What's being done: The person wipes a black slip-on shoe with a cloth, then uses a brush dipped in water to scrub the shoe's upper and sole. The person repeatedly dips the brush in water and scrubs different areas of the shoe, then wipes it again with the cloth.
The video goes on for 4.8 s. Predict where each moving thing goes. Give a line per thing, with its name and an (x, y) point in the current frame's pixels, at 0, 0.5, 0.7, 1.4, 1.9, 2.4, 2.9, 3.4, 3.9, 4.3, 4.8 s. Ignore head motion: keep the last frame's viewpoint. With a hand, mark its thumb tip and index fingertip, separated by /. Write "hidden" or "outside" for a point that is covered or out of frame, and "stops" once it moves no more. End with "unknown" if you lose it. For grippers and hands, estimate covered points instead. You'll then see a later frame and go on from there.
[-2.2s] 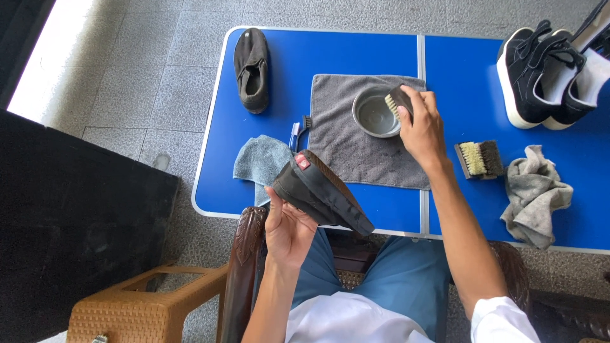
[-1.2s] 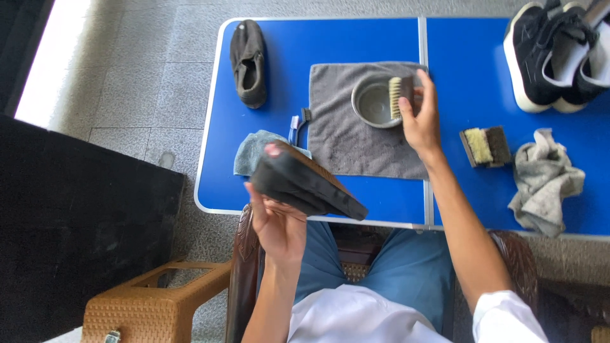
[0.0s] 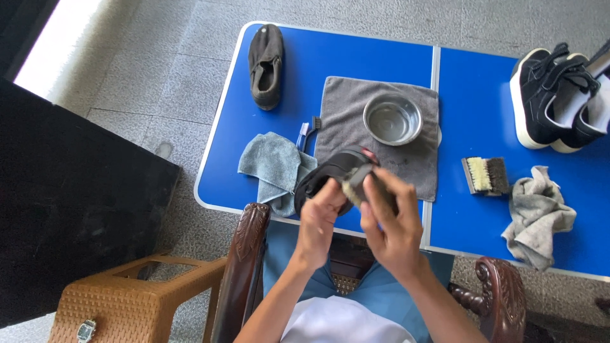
black slip-on shoe with red heel tag: (334, 176) (339, 188) (334, 183) (342, 183) (342, 180) (344, 188) (341, 185) (342, 180) (336, 186) (338, 191) (345, 178)
wooden scrub brush with cream bristles: (367, 189) (379, 182) (362, 185) (380, 194) (369, 185) (377, 174) (362, 200) (350, 219) (360, 223) (361, 177) (364, 204)
left hand: (305, 198)/(346, 166) (320, 206)/(359, 173) (300, 203)/(351, 167) (309, 205)/(359, 171) (324, 185)/(344, 165) (313, 185)/(347, 168) (299, 187)/(340, 171) (281, 184)/(335, 162) (286, 188)/(340, 174) (286, 189)/(340, 177) (290, 178)/(346, 165)
right hand: (365, 206)/(361, 179) (372, 195)/(361, 171) (360, 197)/(342, 181) (393, 207)/(382, 177) (364, 218)/(357, 172) (366, 211)/(361, 179) (350, 228)/(341, 203) (340, 236)/(329, 221) (358, 251)/(339, 223) (354, 209)/(339, 170) (358, 233)/(341, 211)

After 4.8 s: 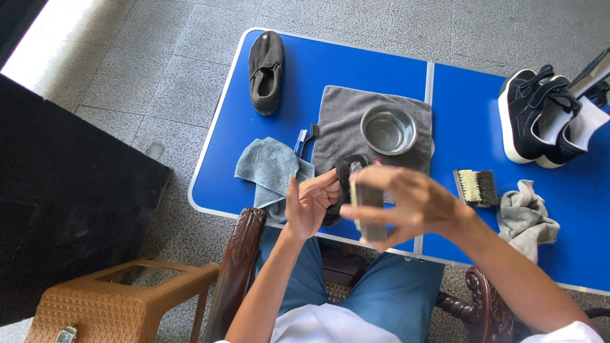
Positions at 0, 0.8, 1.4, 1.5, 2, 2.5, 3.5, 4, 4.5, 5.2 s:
black slip-on shoe with red heel tag: (345, 181) (351, 185) (338, 176) (338, 175) (339, 160) (346, 163) (333, 167) (332, 170) (320, 168) (324, 166)
wooden scrub brush with cream bristles: (367, 206) (382, 192) (365, 171) (362, 171) (350, 189) (347, 196) (346, 190) (383, 162) (390, 122) (393, 120)
left hand: (290, 179)/(346, 168) (298, 182)/(349, 170) (277, 170)/(339, 149) (277, 172)/(334, 150) (275, 171)/(334, 150) (268, 166)/(338, 147) (251, 170)/(323, 139) (306, 159)/(328, 149) (302, 154)/(313, 132) (305, 153)/(318, 128)
right hand: (359, 235)/(345, 212) (369, 229)/(361, 192) (351, 195)/(347, 186) (348, 193)/(345, 183) (344, 217)/(345, 192) (343, 217)/(331, 211) (340, 208)/(335, 204) (369, 187)/(375, 161) (385, 140)/(383, 120) (388, 139)/(386, 122)

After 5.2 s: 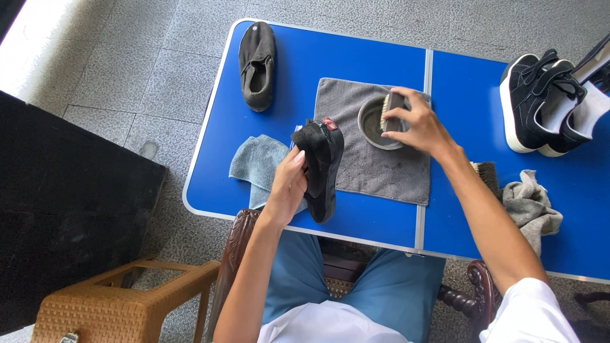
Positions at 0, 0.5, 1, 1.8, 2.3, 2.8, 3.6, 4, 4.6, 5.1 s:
wooden scrub brush with cream bristles: (392, 114) (399, 111) (404, 109) (392, 114) (385, 122) (391, 109) (392, 108) (414, 82) (403, 95) (376, 128)
left hand: (301, 155)/(314, 128) (287, 154)/(310, 130) (284, 155)/(310, 131) (275, 157)/(309, 136) (274, 158)/(308, 134) (276, 158)/(308, 134) (280, 158)/(312, 136) (281, 157)/(319, 140) (281, 159)/(314, 137) (287, 161)/(313, 138)
right hand: (387, 133)/(385, 116) (388, 129)/(392, 110) (394, 128)/(398, 109) (384, 132)/(383, 110) (378, 141)/(375, 121) (386, 126)/(385, 101) (385, 125)/(395, 96) (393, 109)/(416, 74) (390, 114)/(406, 91) (368, 158)/(390, 119)

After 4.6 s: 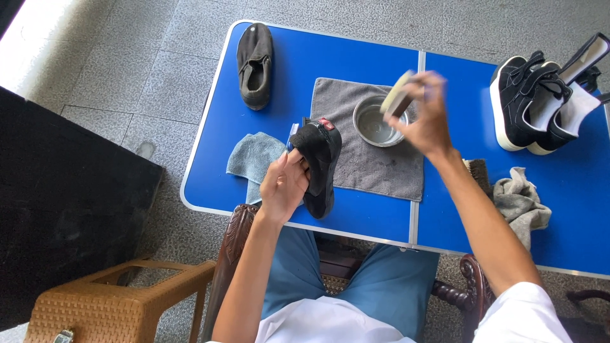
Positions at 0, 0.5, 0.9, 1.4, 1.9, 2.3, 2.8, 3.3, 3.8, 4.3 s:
black slip-on shoe with red heel tag: (320, 166) (316, 169) (312, 162) (317, 160) (312, 170) (313, 169) (309, 159) stops
wooden scrub brush with cream bristles: (399, 96) (374, 128) (326, 177) (325, 187) (330, 151) (330, 146) (325, 165) (324, 187) (326, 187) (327, 172)
left hand: (281, 158)/(313, 136) (287, 160)/(312, 137) (285, 157)/(315, 138) (287, 155)/(321, 138) (278, 151)/(316, 135) (272, 150)/(314, 134) (266, 150)/(308, 133) (268, 149)/(306, 132) (262, 147)/(304, 132) (262, 148)/(303, 130)
right hand: (387, 115)/(402, 92) (366, 157)/(387, 119) (328, 200)/(320, 191) (332, 204)/(323, 202) (328, 180)/(321, 164) (326, 176)/(321, 158) (327, 192)/(321, 177) (320, 198)/(316, 196) (322, 189)/(319, 191) (321, 193)/(319, 183)

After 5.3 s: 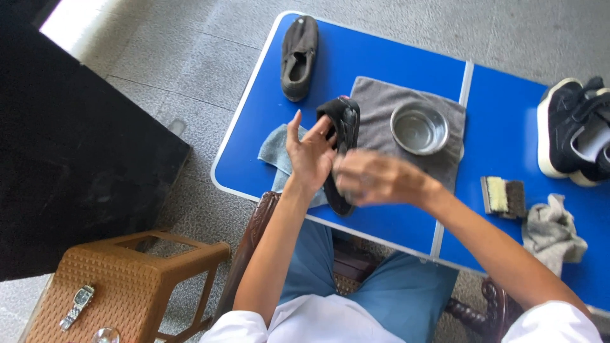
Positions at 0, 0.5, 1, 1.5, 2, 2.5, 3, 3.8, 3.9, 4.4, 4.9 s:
black slip-on shoe with red heel tag: (341, 145) (366, 171) (366, 174) (363, 168) (353, 184) (352, 188) (347, 196) (353, 197) (355, 199) (357, 206) (354, 211)
wooden scrub brush with cream bristles: (347, 176) (392, 152) (392, 158) (386, 157) (375, 177) (380, 180) (382, 174) (407, 151) (419, 136) (422, 137) (416, 157)
left hand: (294, 114)/(337, 107) (324, 116)/(363, 120) (366, 137)/(370, 134) (358, 151)/(363, 155) (354, 142)/(357, 174) (358, 141)/(357, 178) (361, 144)/(357, 177) (371, 156)/(359, 186) (374, 158)/(360, 188) (381, 175)/(359, 197) (386, 188)/(352, 199)
right hand: (350, 196)/(339, 180) (383, 177)/(399, 138) (383, 185)/(398, 140) (379, 181)/(392, 142) (373, 200)/(377, 158) (369, 201)/(380, 160) (365, 188)/(380, 153) (391, 180)/(403, 140) (404, 158)/(413, 117) (405, 165)/(404, 121) (400, 184)/(398, 137)

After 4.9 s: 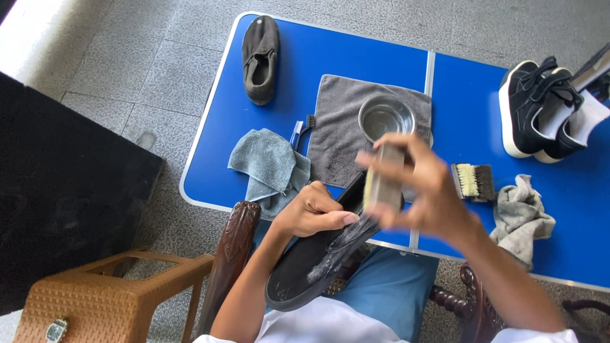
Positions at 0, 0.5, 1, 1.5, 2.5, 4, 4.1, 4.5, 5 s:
black slip-on shoe with red heel tag: (324, 243) (323, 234) (323, 235) (324, 239) (326, 235) (327, 206) (327, 214) (325, 218) (330, 219)
wooden scrub brush with cream bristles: (383, 181) (380, 197) (380, 194) (399, 161) (390, 168) (345, 223) (373, 177) (362, 193) (384, 168)
left hand: (356, 216)/(322, 228) (344, 203)/(313, 219) (344, 208)/(309, 221) (346, 211)/(313, 224) (346, 200)/(319, 219) (347, 161)/(331, 189) (347, 165)/(331, 191) (353, 164)/(335, 193) (349, 162)/(339, 192)
right hand: (370, 210)/(363, 160) (362, 220)/(367, 167) (360, 231)/(380, 190) (372, 199)/(407, 161) (363, 202)/(395, 166) (324, 248)/(344, 213) (347, 207)/(368, 177) (337, 218)/(352, 191) (354, 194)/(371, 162)

